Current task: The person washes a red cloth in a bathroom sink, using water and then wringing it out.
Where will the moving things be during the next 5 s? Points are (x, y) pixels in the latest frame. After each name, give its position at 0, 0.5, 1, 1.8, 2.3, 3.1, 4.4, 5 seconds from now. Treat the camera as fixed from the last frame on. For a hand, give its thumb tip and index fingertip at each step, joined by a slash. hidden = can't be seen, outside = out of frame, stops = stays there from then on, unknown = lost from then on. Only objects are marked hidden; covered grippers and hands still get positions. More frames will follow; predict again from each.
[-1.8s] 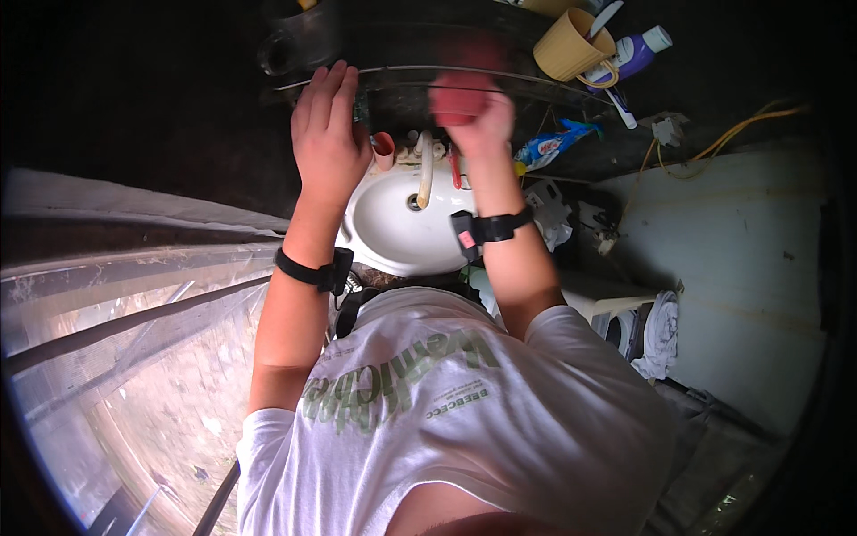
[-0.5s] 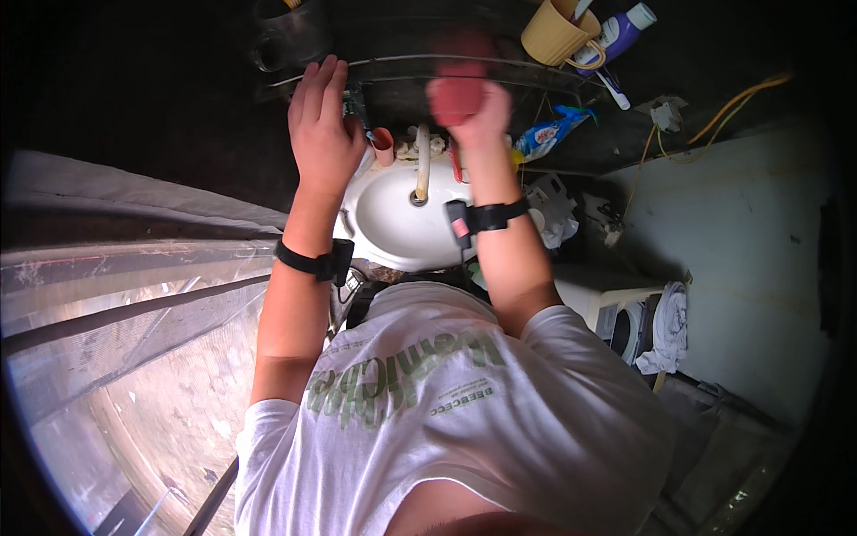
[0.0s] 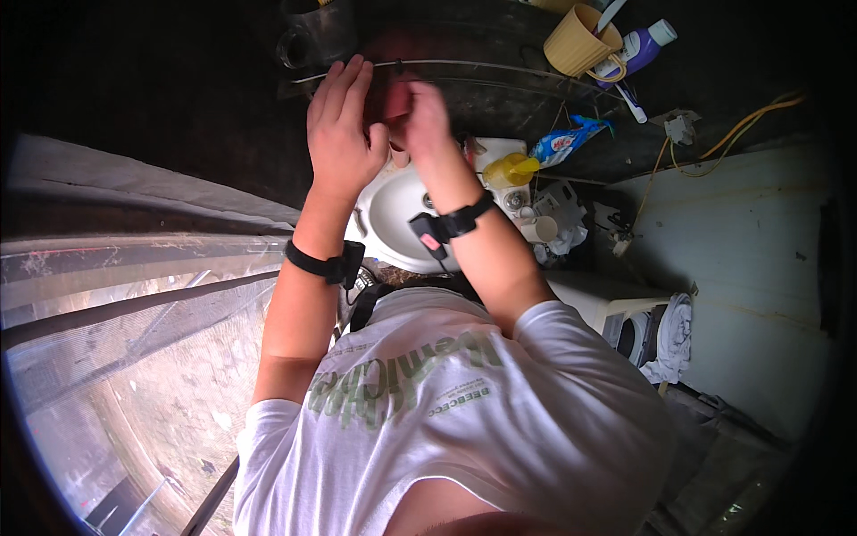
red cloth: (392, 94) (378, 108) (391, 113) (578, 98) (573, 116) (456, 104) (546, 115) (534, 165)
left hand: (368, 118)/(370, 64) (366, 119)/(371, 67) (370, 112)/(368, 65) (373, 108)/(373, 62) (366, 111)/(363, 66) (365, 115)/(369, 66) (374, 105)/(368, 65) (396, 132)/(404, 86)
right hand: (415, 77)/(396, 65) (386, 83)/(365, 80) (410, 89)/(385, 82) (597, 94)/(592, 78) (595, 106)/(587, 85) (465, 92)/(443, 79) (572, 109)/(577, 95) (559, 163)/(555, 140)

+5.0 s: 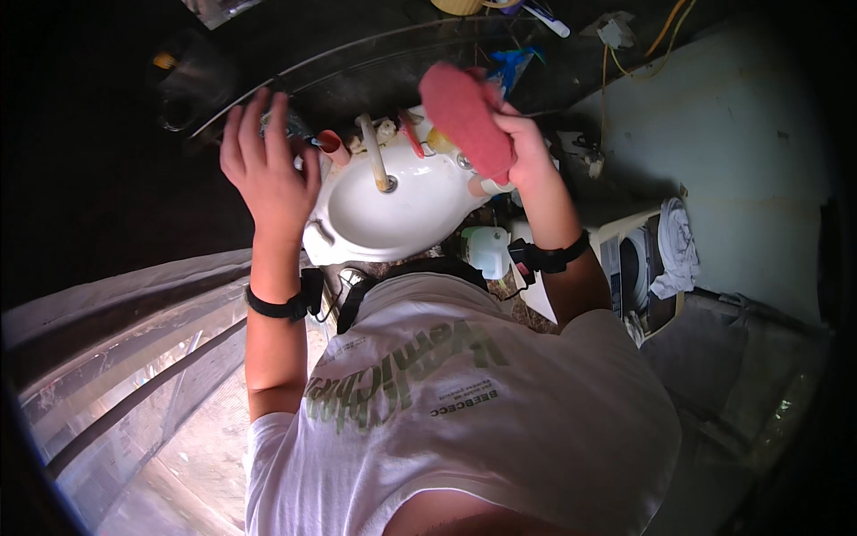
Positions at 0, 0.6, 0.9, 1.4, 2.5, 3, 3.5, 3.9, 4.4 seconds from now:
red cloth: (466, 118) (433, 207) (416, 201) (394, 213) (364, 227) (359, 237) (359, 240) (358, 242) (375, 259)
pink tumbler with white top: (482, 186) (482, 186) (492, 182) (495, 193) (254, 44) hidden hidden hidden hidden
left hand: (303, 141)/(290, 96) (393, 212)/(409, 182) (380, 207)/(387, 184) (361, 219)/(367, 199) (331, 234)/(334, 215) (329, 245)/(335, 222) (331, 247)/(331, 230) (333, 251)/(333, 232) (353, 264)/(348, 251)
right hand: (491, 107)/(480, 85) (445, 206)/(452, 169) (480, 198)/(494, 156) (506, 194)/(512, 155) (234, 1)/outside outside (363, 34)/outside (479, 181)/(484, 159) (460, 170)/(464, 153)

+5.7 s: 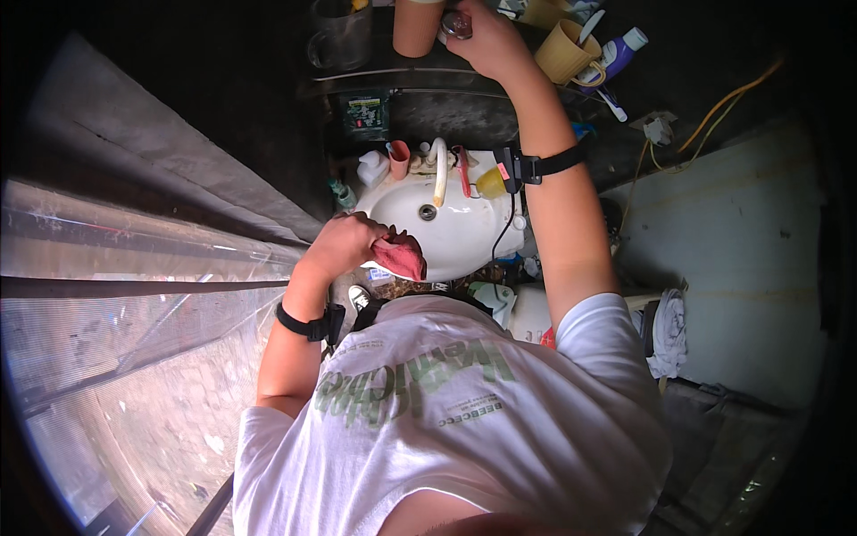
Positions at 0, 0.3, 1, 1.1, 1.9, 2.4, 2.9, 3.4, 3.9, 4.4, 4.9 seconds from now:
red cloth: (400, 256) (397, 257) (381, 263) (376, 265) (370, 259) (399, 253) (404, 257) (407, 259) (409, 258) (433, 247) (423, 235)
pink daisy cup with toothbrush: (398, 158) (398, 158) (398, 158) (397, 155) (411, 158) (547, 49) (492, 30) (494, 30) (482, 54) hidden hidden
left hand: (379, 254)/(379, 240) (377, 255)/(375, 241) (356, 258)/(360, 248) (351, 259)/(360, 248) (347, 252)/(352, 243) (376, 243)/(382, 233) (382, 249)/(390, 237) (384, 251)/(393, 240) (391, 253)/(399, 240) (427, 257)/(415, 242) (419, 261)/(411, 241)
right hand: (442, 28)/(457, 9) (439, 36)/(454, 23) (388, 184)/(398, 152) (387, 178)/(403, 146) (401, 163)/(419, 148) (561, 53)/(579, 35) outside (501, 7)/outside (502, 107)/(508, 89) (454, 201)/(459, 186) (437, 163)/(448, 149)

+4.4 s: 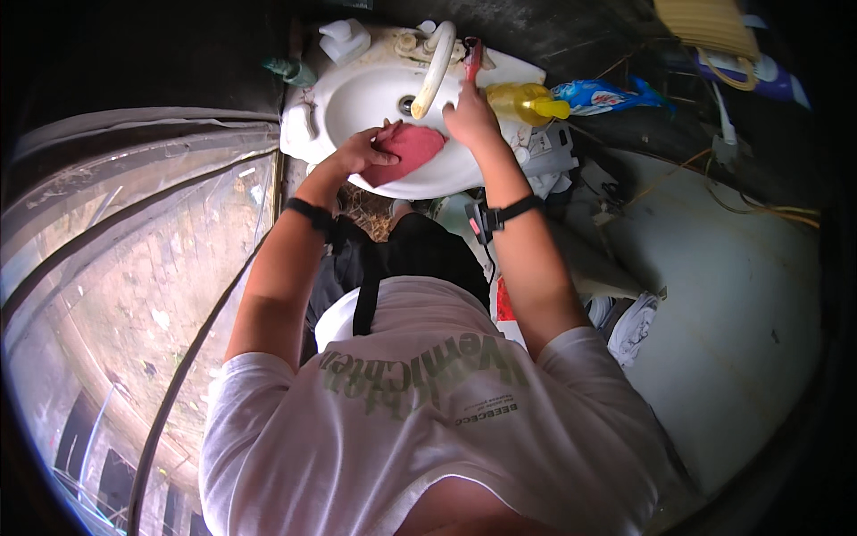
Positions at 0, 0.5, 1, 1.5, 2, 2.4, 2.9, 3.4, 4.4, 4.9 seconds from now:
red cloth: (406, 150) (398, 130) (408, 126) (402, 129) (455, 139) (391, 136) (409, 138) (409, 137) (400, 142) (412, 137)
left hand: (394, 162)/(386, 136) (384, 160)/(381, 134) (390, 149)/(387, 132) (409, 164)/(419, 150) (440, 154)/(443, 146) (369, 148)/(364, 136) (403, 166)/(397, 153) (406, 168)/(397, 153) (387, 145)/(386, 141) (405, 121)/(413, 120)
right hand: (449, 102)/(463, 85) (443, 48)/(463, 36) (457, 50)/(473, 35) (457, 49)/(468, 38) (457, 59)/(466, 35) (415, 123)/(426, 108) (425, 123)/(437, 112) (440, 37)/(455, 23) (398, 106)/(400, 103) (414, 105)/(414, 104)

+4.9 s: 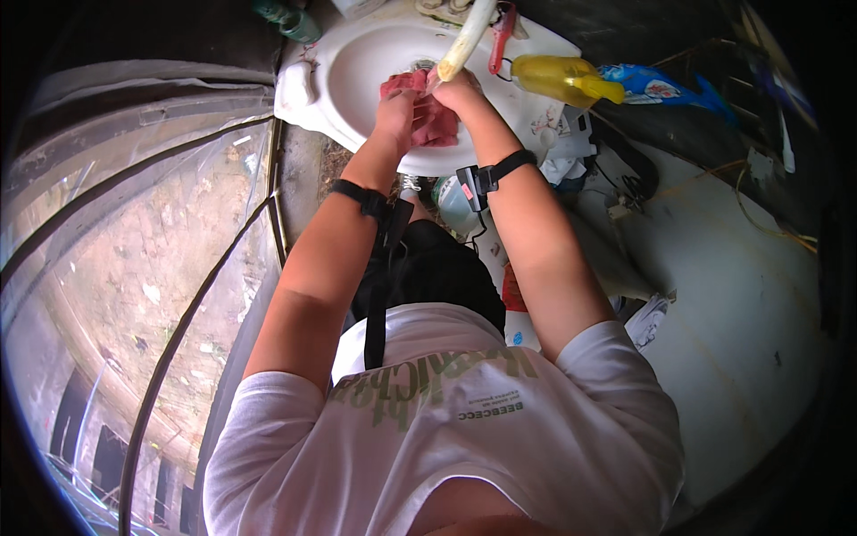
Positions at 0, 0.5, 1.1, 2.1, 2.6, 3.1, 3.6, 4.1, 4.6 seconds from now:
red cloth: (422, 110) (423, 116) (416, 114) (428, 110) (422, 108) (411, 106) (417, 109) (391, 103) (413, 112)
left hand: (416, 91)/(425, 90) (409, 93)/(414, 96) (405, 96)/(413, 96) (421, 96)/(419, 99) (420, 114)/(412, 113) (409, 148)/(402, 134) (420, 143)/(405, 115) (406, 169)/(411, 126) (408, 158)/(410, 120)
right hand: (425, 74)/(425, 74) (423, 92)/(425, 87) (416, 88)/(421, 91) (480, 9)/(486, 11) (458, 7)/(471, 7) (424, 97)/(455, 86) (427, 88)/(421, 79) (388, 104)/(402, 93) (405, 88)/(419, 85)

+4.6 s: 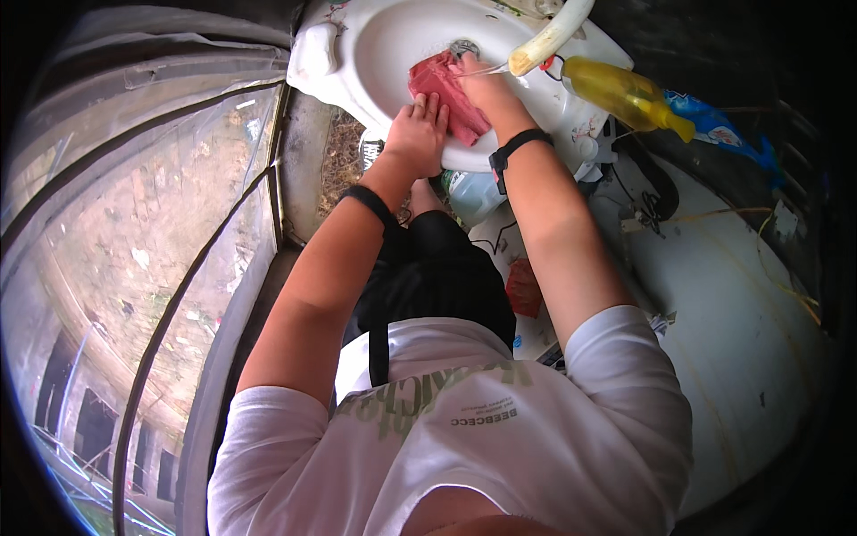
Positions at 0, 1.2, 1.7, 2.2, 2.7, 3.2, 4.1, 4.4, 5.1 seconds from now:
red cloth: (446, 94) (441, 93) (446, 93) (413, 84) (418, 81) (432, 89) (409, 82) (429, 92) (442, 86)
left hand: (434, 145)/(441, 102) (431, 147)/(443, 105) (430, 146)/(446, 105) (428, 150)/(445, 118) (431, 145)/(443, 114) (435, 141)/(448, 108) (428, 148)/(440, 116) (436, 142)/(448, 110) (423, 164)/(428, 106)
right hand: (440, 66)/(454, 65) (459, 81)/(464, 69) (461, 73)/(486, 59) (406, 96)/(432, 79) (417, 73)/(433, 70) (423, 63)/(440, 57) (406, 87)/(424, 79) (413, 82)/(432, 78) (452, 83)/(465, 65)

